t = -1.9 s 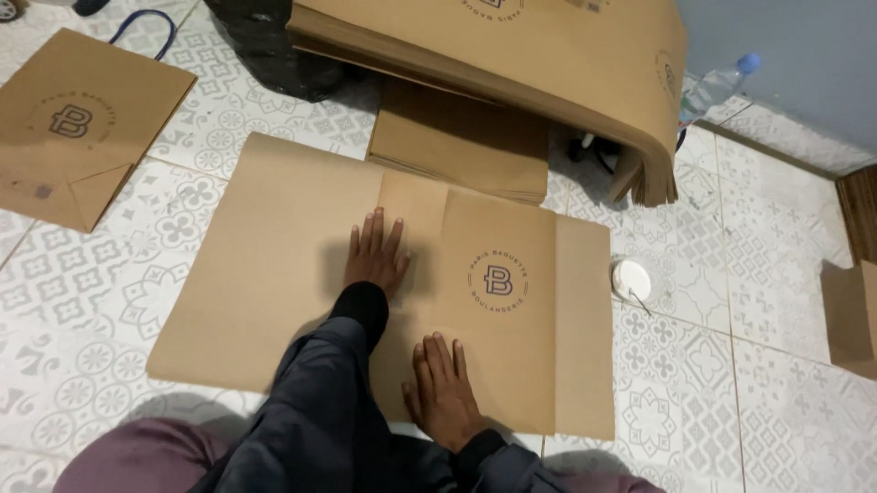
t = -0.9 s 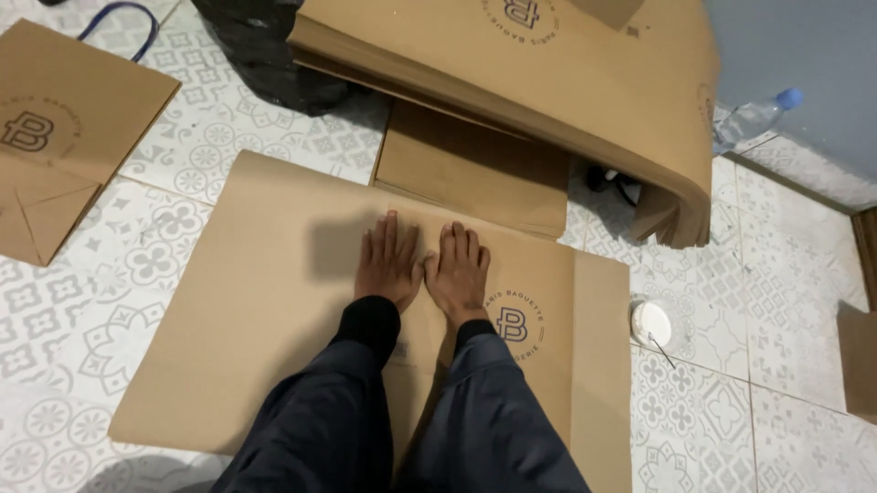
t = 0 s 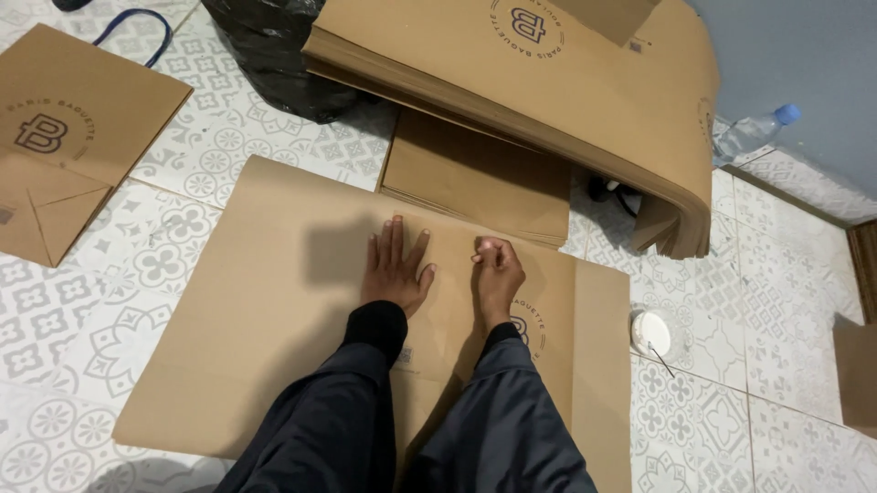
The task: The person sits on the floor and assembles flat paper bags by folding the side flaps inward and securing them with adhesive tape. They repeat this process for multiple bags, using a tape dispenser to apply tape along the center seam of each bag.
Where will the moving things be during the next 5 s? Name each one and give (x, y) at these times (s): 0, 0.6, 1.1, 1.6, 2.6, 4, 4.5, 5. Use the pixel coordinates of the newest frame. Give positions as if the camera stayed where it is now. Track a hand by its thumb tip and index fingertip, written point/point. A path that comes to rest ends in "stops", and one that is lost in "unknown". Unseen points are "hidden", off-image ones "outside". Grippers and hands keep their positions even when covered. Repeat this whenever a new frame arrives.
brown paper bag with logo: (469, 342) (476, 353) (476, 354) (473, 354) (477, 360) (480, 369) (478, 375) (470, 356)
left hand: (436, 264)/(426, 233) (437, 266)/(425, 232) (442, 314)/(443, 279) (447, 317)/(445, 280) (437, 317)/(443, 281) (433, 450)/(440, 407) (441, 450)/(439, 404) (446, 459)/(435, 405)
right hand: (487, 243)/(483, 238) (434, 317)/(450, 291) (447, 323)/(452, 293) (450, 271)/(457, 247) (429, 426)/(437, 386) outside/(430, 461) outside/(419, 492) (557, 464)/(576, 444)

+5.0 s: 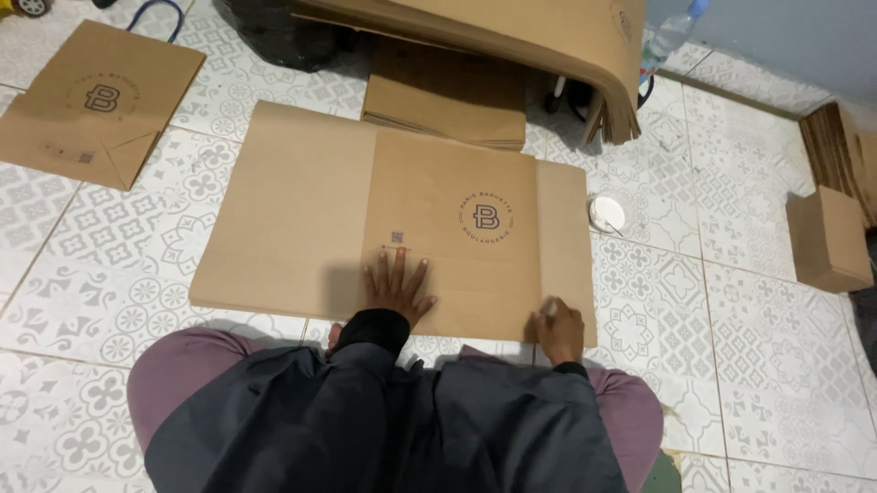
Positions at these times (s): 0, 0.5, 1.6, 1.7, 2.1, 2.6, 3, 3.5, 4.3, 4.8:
brown paper bag with logo: (452, 236) (456, 237) (456, 164) (456, 145) (451, 95) (449, 82) (448, 78) (464, 80) stops
brown paper bag sheet with logo: (348, 219) (348, 219) (348, 219) (348, 219) (348, 219) (348, 219) (348, 219) (348, 219) (400, 223) (406, 221)
left hand: (436, 297)/(424, 262) (396, 285)/(371, 251) (364, 228)/(355, 205) (362, 206)/(352, 193) (359, 136)/(346, 132) (388, 94)/(374, 72) (389, 104)/(371, 81) (396, 241)/(382, 218) (409, 318)/(407, 280) (411, 318)/(410, 279)
right hand: (532, 312)/(548, 298) (530, 313)/(547, 306) (539, 242)/(544, 236) (533, 219)/(540, 216) (517, 181)/(533, 166) (505, 135)/(523, 119) (511, 142)/(532, 121) (569, 276)/(580, 270) (596, 300)/(592, 289) (578, 291)/(575, 295)

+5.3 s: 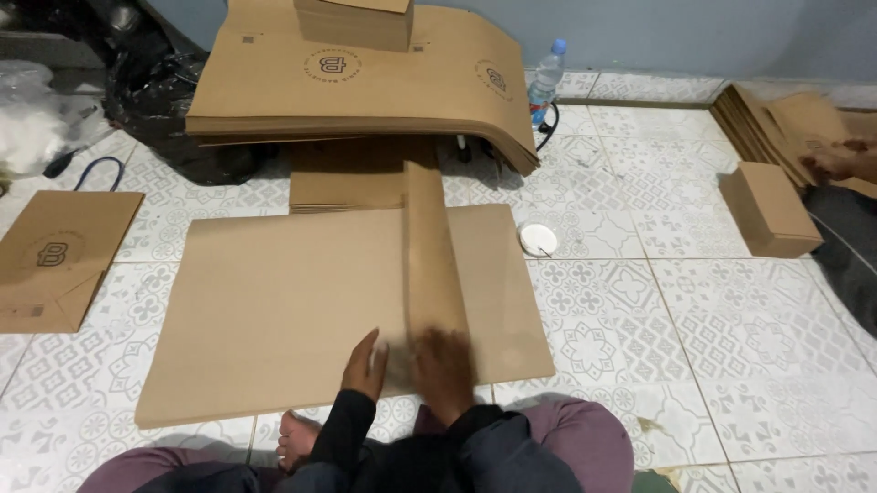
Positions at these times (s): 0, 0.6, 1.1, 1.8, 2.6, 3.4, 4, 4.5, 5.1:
brown paper bag sheet with logo: (336, 304) (310, 310) (307, 315) (307, 317) (313, 311) (344, 318) (346, 327) stops
left hand: (384, 348)/(375, 330) (314, 327)/(300, 312) (301, 335)/(285, 314) (297, 333)/(284, 311) (303, 336)/(290, 315) (343, 353)/(337, 329) (357, 317)/(347, 291) (371, 265)/(358, 245) (374, 265)/(359, 246)
right hand: (417, 354)/(420, 344) (391, 290)/(404, 261) (374, 299)/(386, 268) (369, 300)/(383, 274) (397, 289)/(409, 264) (446, 291)/(458, 264) (376, 264)/(378, 239) (369, 240)/(370, 220) (362, 234)/(365, 214)

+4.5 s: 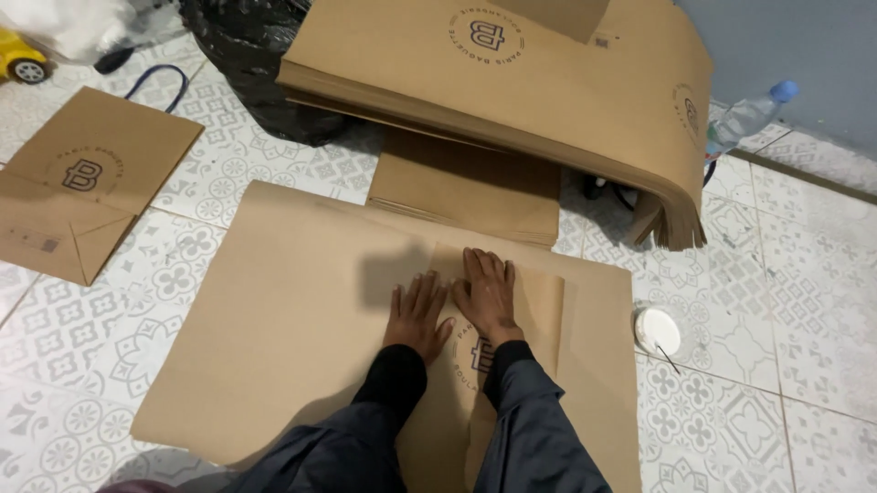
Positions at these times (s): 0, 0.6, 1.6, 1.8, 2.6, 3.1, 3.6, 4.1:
left hand: (454, 318)/(444, 286) (460, 323)/(445, 286) (463, 324)/(448, 284) (461, 324)/(447, 286) (462, 328)/(445, 285) (444, 366)/(434, 320) (432, 396)/(416, 350) (430, 393)/(415, 348)
right hand: (459, 282)/(466, 254) (455, 275)/(464, 249) (509, 296)/(542, 280) (510, 294)/(542, 280) (522, 353)/(553, 330) (524, 395)/(554, 371) (527, 365)/(553, 339) (529, 413)/(548, 383)

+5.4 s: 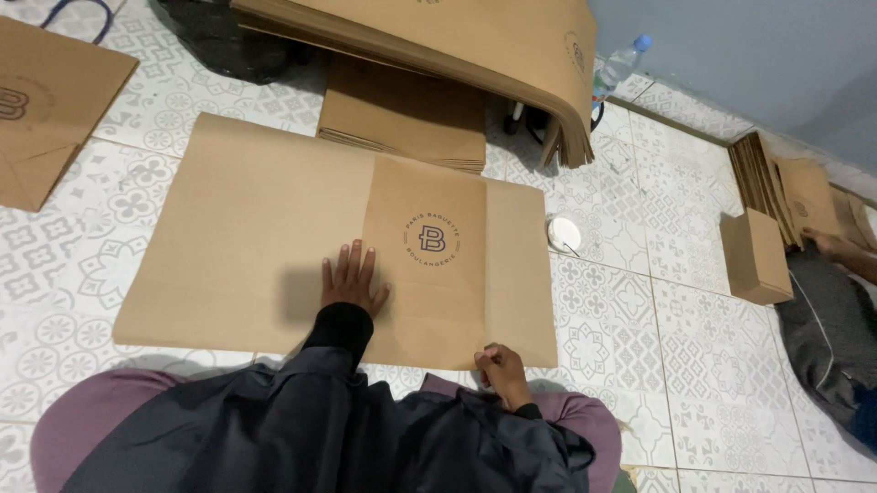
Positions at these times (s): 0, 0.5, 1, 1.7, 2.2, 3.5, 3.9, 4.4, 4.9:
brown paper bag sheet with logo: (329, 249) (331, 256) (340, 261) (337, 255) (335, 256) (375, 252) (399, 247) (412, 253) (418, 252)
left hand: (387, 288)/(371, 250) (355, 270)/(339, 243) (281, 283)/(251, 261) (257, 267)/(228, 252) (229, 252)/(222, 252) (263, 209)/(292, 223) (325, 235)/(324, 223) (360, 270)/(345, 238) (367, 199)/(354, 165)
right hand: (478, 354)/(486, 365) (484, 343)/(482, 355) (387, 349)/(388, 315) (347, 359)/(356, 317) (346, 358)/(356, 318) (323, 323)/(313, 284) (332, 310)/(342, 283) (381, 214)/(392, 206) (383, 219)/(395, 198)

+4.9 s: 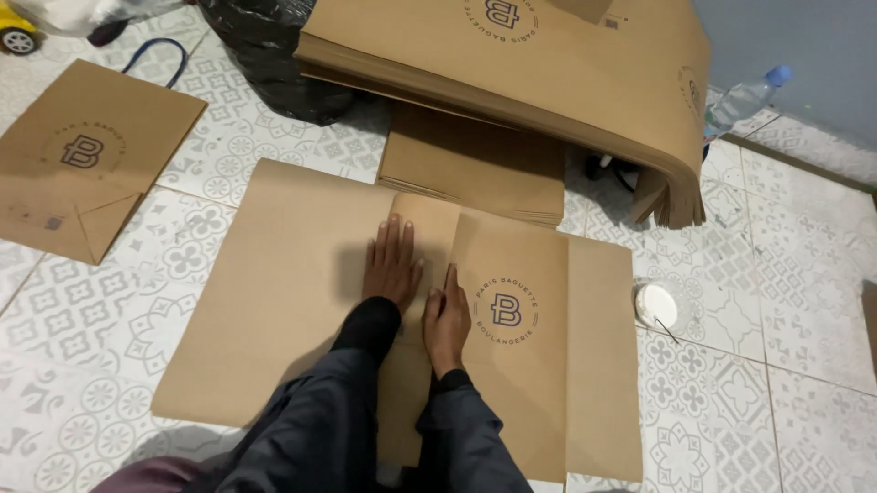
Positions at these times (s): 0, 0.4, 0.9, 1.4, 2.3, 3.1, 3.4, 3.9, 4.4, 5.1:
left hand: (422, 263)/(410, 225) (425, 253)/(410, 221) (423, 246)/(409, 219) (424, 237)/(408, 206) (402, 330)/(379, 289) (411, 333)/(381, 289) (411, 335)/(381, 290) (421, 352)/(383, 291) stops
right hand: (438, 292)/(453, 267) (434, 291)/(446, 268) (434, 291)/(445, 270) (428, 296)/(442, 275) (435, 313)/(458, 277) (420, 386)/(431, 360) (415, 416)/(426, 390) (412, 429)/(426, 393) (413, 429)/(430, 392) (413, 439)/(430, 391)

